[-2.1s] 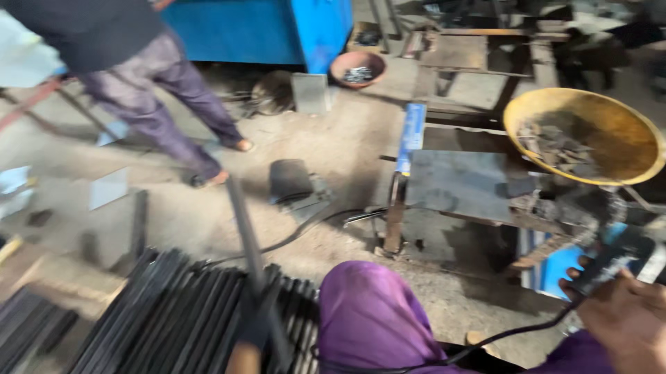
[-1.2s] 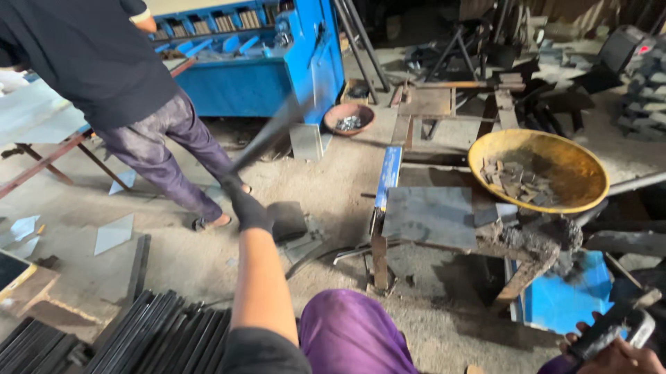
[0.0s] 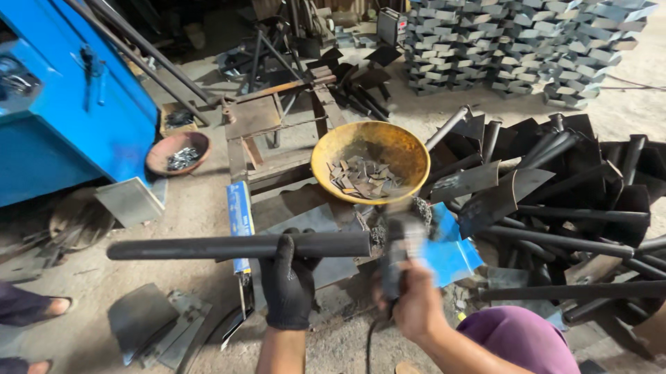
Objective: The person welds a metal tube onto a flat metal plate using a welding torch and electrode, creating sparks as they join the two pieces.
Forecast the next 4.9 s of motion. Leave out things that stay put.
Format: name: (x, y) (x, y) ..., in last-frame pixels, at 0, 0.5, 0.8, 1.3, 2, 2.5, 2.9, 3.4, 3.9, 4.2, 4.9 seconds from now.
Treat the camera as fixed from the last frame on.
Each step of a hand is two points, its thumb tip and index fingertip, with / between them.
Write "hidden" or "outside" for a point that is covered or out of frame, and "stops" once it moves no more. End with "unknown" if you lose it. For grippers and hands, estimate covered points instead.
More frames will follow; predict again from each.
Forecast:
dark metal tube: (241, 247) (263, 256) (255, 254) (257, 257) (259, 260) (259, 262) (257, 263) (219, 267) (202, 227) (212, 216) (228, 204)
welding electrode holder with cable: (399, 255) (407, 238) (413, 235) (407, 233) (390, 244) (402, 235) (392, 242) (450, 204) (407, 221) stops
left hand: (285, 242)/(278, 233) (291, 245)/(293, 241) (293, 244)/(289, 240) (292, 246)/(288, 242) (297, 247)/(295, 243) (297, 249)/(293, 244) (302, 251)/(289, 246) (296, 245)/(262, 248) (310, 218)/(273, 215) (319, 216)/(286, 211) (329, 211)/(301, 207)
right hand: (425, 255)/(390, 255) (437, 253)/(407, 236) (438, 251)/(407, 233) (440, 244)/(403, 235) (429, 250)/(391, 242) (436, 237)/(396, 234) (427, 234)/(389, 232) (447, 232)/(448, 192) (397, 249)/(412, 211) stops

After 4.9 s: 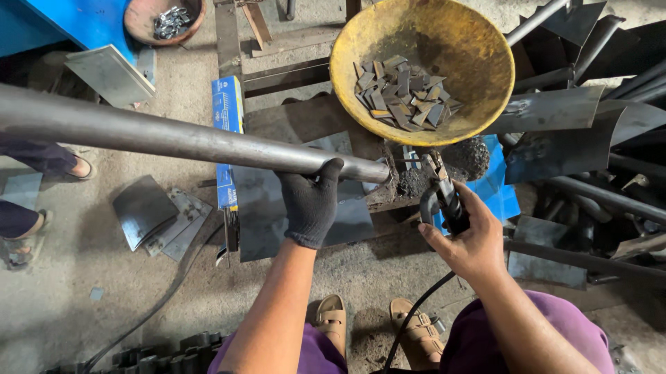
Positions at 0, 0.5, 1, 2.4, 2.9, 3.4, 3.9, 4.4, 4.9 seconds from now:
welding electrode holder with cable: (445, 197) (447, 195) (448, 194) (439, 196) (435, 196) stops
left hand: (338, 164)/(302, 150) (343, 160)/(305, 143) (346, 163)/(313, 147) (346, 163)/(311, 147) (347, 163)/(312, 146) (350, 165)/(318, 148) (349, 164)/(309, 147) (349, 165)/(318, 149) (350, 164)/(314, 149)
right hand: (424, 227)/(455, 184) (425, 225)/(453, 182) (426, 223)/(454, 181) (419, 226)/(450, 180) (415, 226)/(447, 181) stops

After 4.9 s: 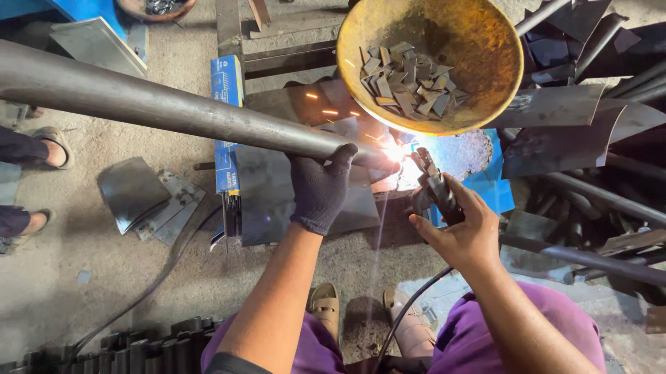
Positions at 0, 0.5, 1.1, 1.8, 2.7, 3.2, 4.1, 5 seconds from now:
welding electrode holder with cable: (435, 188) (440, 194) (433, 191) (433, 192) (461, 183) (411, 220) (406, 207) (409, 203)
left hand: (354, 149)/(317, 132) (354, 147)/(314, 129) (348, 150)/(305, 131) (348, 152)/(312, 134) (347, 154)/(316, 140) (319, 141)/(288, 129) (322, 142)/(289, 127) (323, 140)/(287, 124)
right hand: (415, 218)/(447, 175) (420, 221)/(432, 188) (415, 221)/(445, 176) (412, 223)/(442, 178) (458, 201)/(467, 165) (418, 238)/(422, 211) (412, 223)/(417, 201) (420, 217)/(427, 201)

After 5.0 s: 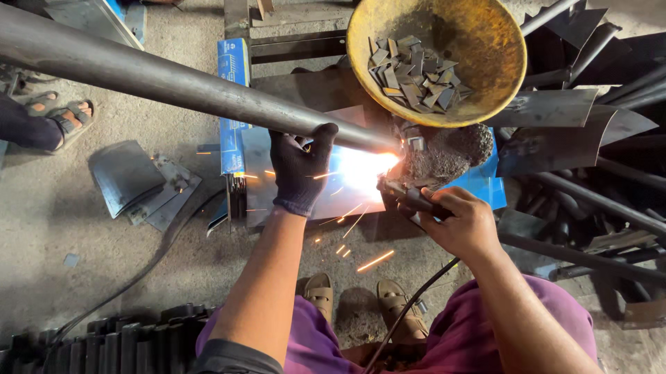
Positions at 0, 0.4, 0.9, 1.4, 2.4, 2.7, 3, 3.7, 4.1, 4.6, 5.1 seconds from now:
dark metal tube: (203, 92) (203, 93) (203, 93) (202, 89) (186, 126) (179, 126) (411, 68) (131, 138) (116, 158) (119, 143) (130, 140)
welding electrode holder with cable: (412, 197) (412, 204) (412, 198) (489, 170) (439, 180) (472, 176) (418, 191) (396, 199) (391, 203) stops
flat metal plate: (312, 168) (312, 168) (312, 168) (312, 168) (312, 168) (287, 170) (232, 102) (311, 78) (327, 90) (328, 88) (334, 90)
left hand: (333, 129)/(297, 110) (333, 129)/(304, 117) (333, 129)/(299, 112) (336, 129)/(307, 114) (308, 118)/(289, 120) (311, 121)/(283, 116) (360, 151)/(349, 124) (289, 150)/(266, 140) (300, 166)/(279, 151) (302, 152)/(289, 144) (306, 153)/(286, 152)
right hand: (422, 211)/(431, 196) (420, 223)/(424, 200) (425, 214)/(429, 200) (488, 185)/(487, 163) (427, 216)/(456, 172) (493, 189)/(472, 156) (423, 210)/(426, 179) (384, 235)/(406, 186) (381, 237)/(399, 186) stops

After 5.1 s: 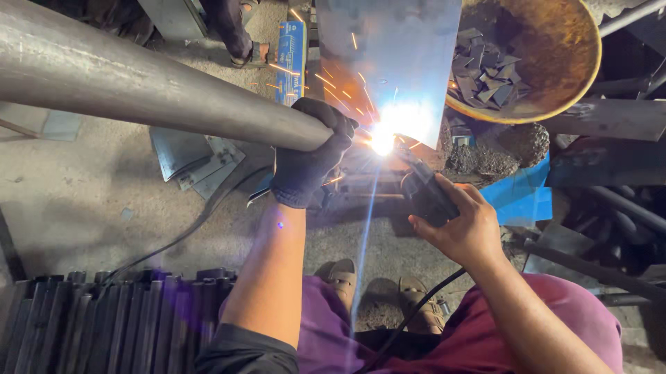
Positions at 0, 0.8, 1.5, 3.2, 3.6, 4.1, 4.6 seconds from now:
dark metal tube: (193, 101) (194, 97) (188, 101) (261, 115) (385, 151) (399, 239) (385, 242)
welding electrode holder with cable: (427, 189) (428, 194) outside hidden hidden hidden hidden
flat metal plate: (387, 66) (390, 66) (424, 63) (413, 105) (474, 246) (381, 256) (377, 206)
left hand: (350, 130)/(332, 126) (351, 132)/(334, 120) (341, 137)/(323, 114) (335, 125)/(319, 120) (401, 189)/(386, 167) (385, 234)/(397, 232) (385, 232)/(389, 235)
right hand: (413, 221)/(439, 174) (413, 223)/(440, 178) outside (608, 364)/outside outside (517, 267)/(515, 264) (491, 266)/(493, 264)

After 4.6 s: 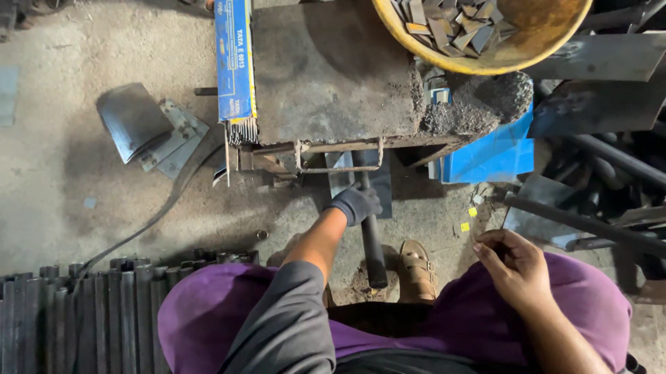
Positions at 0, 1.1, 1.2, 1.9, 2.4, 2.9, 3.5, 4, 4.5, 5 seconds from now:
dark metal tube: (369, 223) (370, 210) (370, 210) (362, 197) (364, 197) (371, 196) stops
flat metal plate: (359, 185) (364, 191) (364, 191) (359, 193) (360, 191) (361, 196) (363, 193) (364, 192) stops
left hand: (369, 212)/(373, 214) (364, 209)/(346, 191) (378, 222)/(350, 209) (377, 240)/(360, 239) (372, 238)/(363, 237) (397, 236)/(373, 221) (386, 243)/(367, 222) (396, 238)/(357, 217) (399, 302)/(414, 257) (380, 307)/(407, 264)
right hand: (478, 247)/(480, 244) (479, 235)/(479, 234) (480, 234)/(479, 233) (463, 248)/(468, 241) (459, 243)/(461, 238) (458, 236)/(461, 232) (463, 231)/(463, 229) (467, 225)/(467, 225) stops

